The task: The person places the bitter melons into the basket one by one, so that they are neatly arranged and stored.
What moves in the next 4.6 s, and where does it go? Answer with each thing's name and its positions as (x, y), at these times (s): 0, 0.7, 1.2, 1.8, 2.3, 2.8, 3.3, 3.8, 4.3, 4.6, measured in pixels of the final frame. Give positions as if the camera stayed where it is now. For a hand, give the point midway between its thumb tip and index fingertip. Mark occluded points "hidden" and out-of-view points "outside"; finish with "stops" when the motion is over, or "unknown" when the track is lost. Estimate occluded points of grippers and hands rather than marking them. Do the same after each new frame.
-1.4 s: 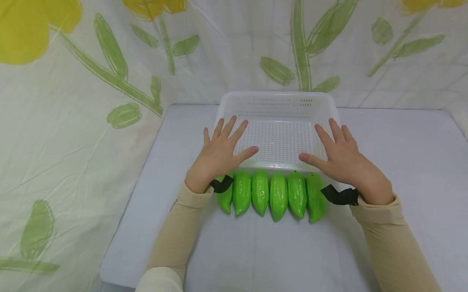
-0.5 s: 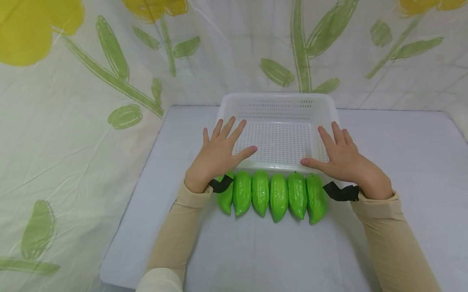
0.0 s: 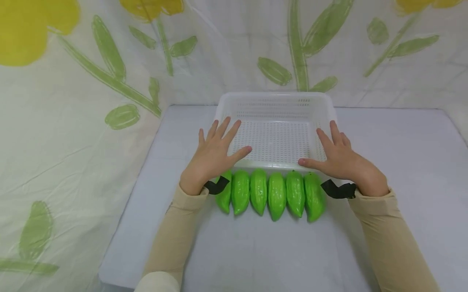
green bitter melon: (224, 192) (224, 192) (224, 192) (224, 192) (224, 192) (225, 189) (225, 189) (224, 189) (215, 186) (203, 178)

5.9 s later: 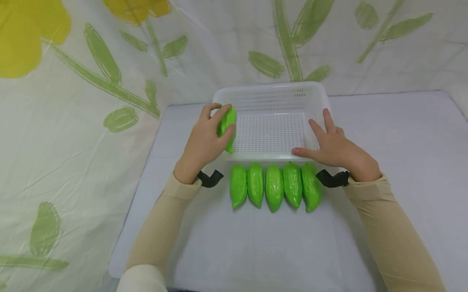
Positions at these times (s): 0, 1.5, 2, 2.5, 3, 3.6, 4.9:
green bitter melon: (227, 129) (235, 118) (235, 124) (234, 129) stops
left hand: (228, 115) (239, 106) (240, 115) (240, 120) (244, 122) (242, 121) (244, 104)

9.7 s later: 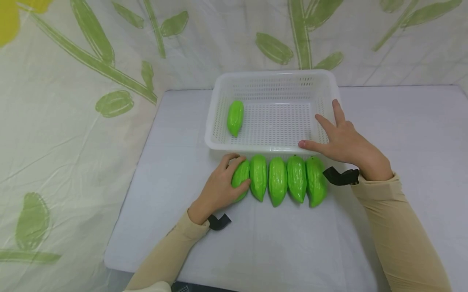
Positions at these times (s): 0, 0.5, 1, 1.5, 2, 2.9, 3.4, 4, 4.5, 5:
green bitter melon: (241, 179) (241, 180) (239, 179) (237, 178) (234, 174) (234, 143) (237, 129) (244, 114) (247, 103) (250, 98)
left hand: (244, 169) (246, 170) (243, 168) (242, 168) (239, 162) (238, 129) (242, 116) (249, 100) (252, 88) (255, 85)

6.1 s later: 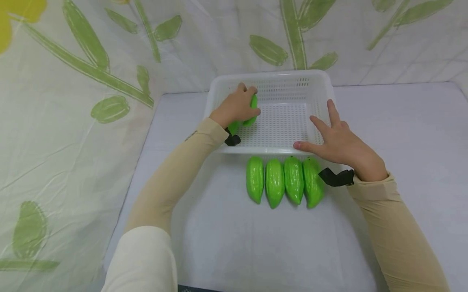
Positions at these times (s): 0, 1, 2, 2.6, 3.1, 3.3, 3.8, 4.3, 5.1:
green bitter melon: (249, 110) (248, 120) stops
left hand: (255, 99) (253, 108) (252, 109) (252, 109) (255, 107) (256, 104) (253, 93) (242, 101) (232, 133)

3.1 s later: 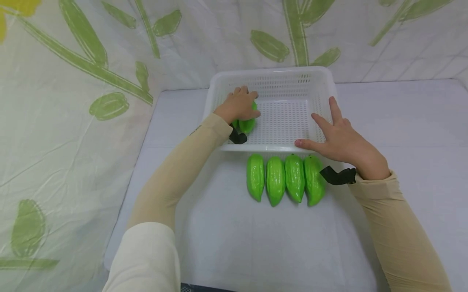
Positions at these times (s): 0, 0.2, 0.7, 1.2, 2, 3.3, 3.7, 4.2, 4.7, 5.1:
left hand: (256, 104) (257, 101) (254, 90) (242, 98) (233, 131) (253, 164) (257, 172) (259, 180) (258, 174) (262, 171)

